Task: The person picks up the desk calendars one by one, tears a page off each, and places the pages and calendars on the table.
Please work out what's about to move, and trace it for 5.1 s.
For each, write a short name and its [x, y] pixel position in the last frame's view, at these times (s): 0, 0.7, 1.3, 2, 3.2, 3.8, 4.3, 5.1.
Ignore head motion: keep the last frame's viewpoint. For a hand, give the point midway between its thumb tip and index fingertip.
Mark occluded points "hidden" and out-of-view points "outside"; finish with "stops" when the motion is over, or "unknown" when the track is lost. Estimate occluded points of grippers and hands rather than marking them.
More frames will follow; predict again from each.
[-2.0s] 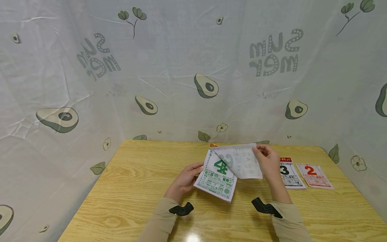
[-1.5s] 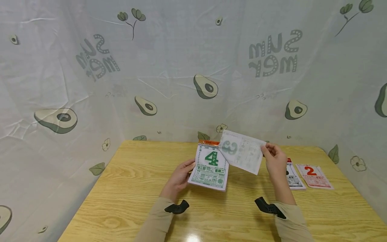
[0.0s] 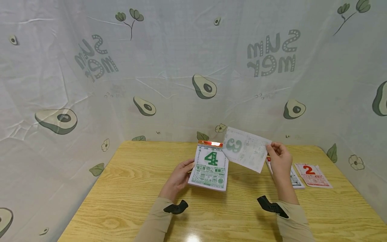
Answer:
green tear-off calendar pad: [209, 166] [210, 167] [207, 165] [207, 164] [201, 161] stops
calendar page with green 3: [246, 149] [247, 150] [250, 146] [251, 144] [264, 143] [261, 143] [262, 144] [266, 147]
left hand: [200, 160] [200, 160] [198, 159] [197, 159] [193, 157] stops
right hand: [271, 145] [273, 144] [277, 144] [277, 144] [292, 143] [289, 144] stops

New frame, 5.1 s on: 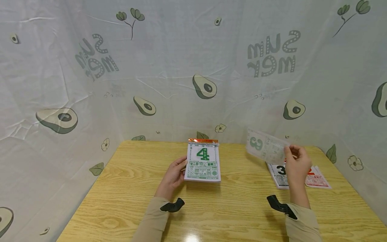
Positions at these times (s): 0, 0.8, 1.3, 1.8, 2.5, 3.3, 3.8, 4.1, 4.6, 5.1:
calendar page with green 3: [266, 147] [262, 153] [254, 159] [244, 162] [239, 164] [239, 167] [239, 167] stops
right hand: [290, 146] [277, 150] [264, 154] [254, 159] [241, 168] [234, 177] stops

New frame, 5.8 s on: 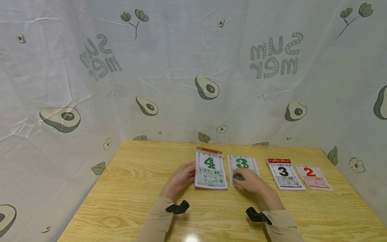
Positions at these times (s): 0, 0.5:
left hand: [202, 162] [194, 158]

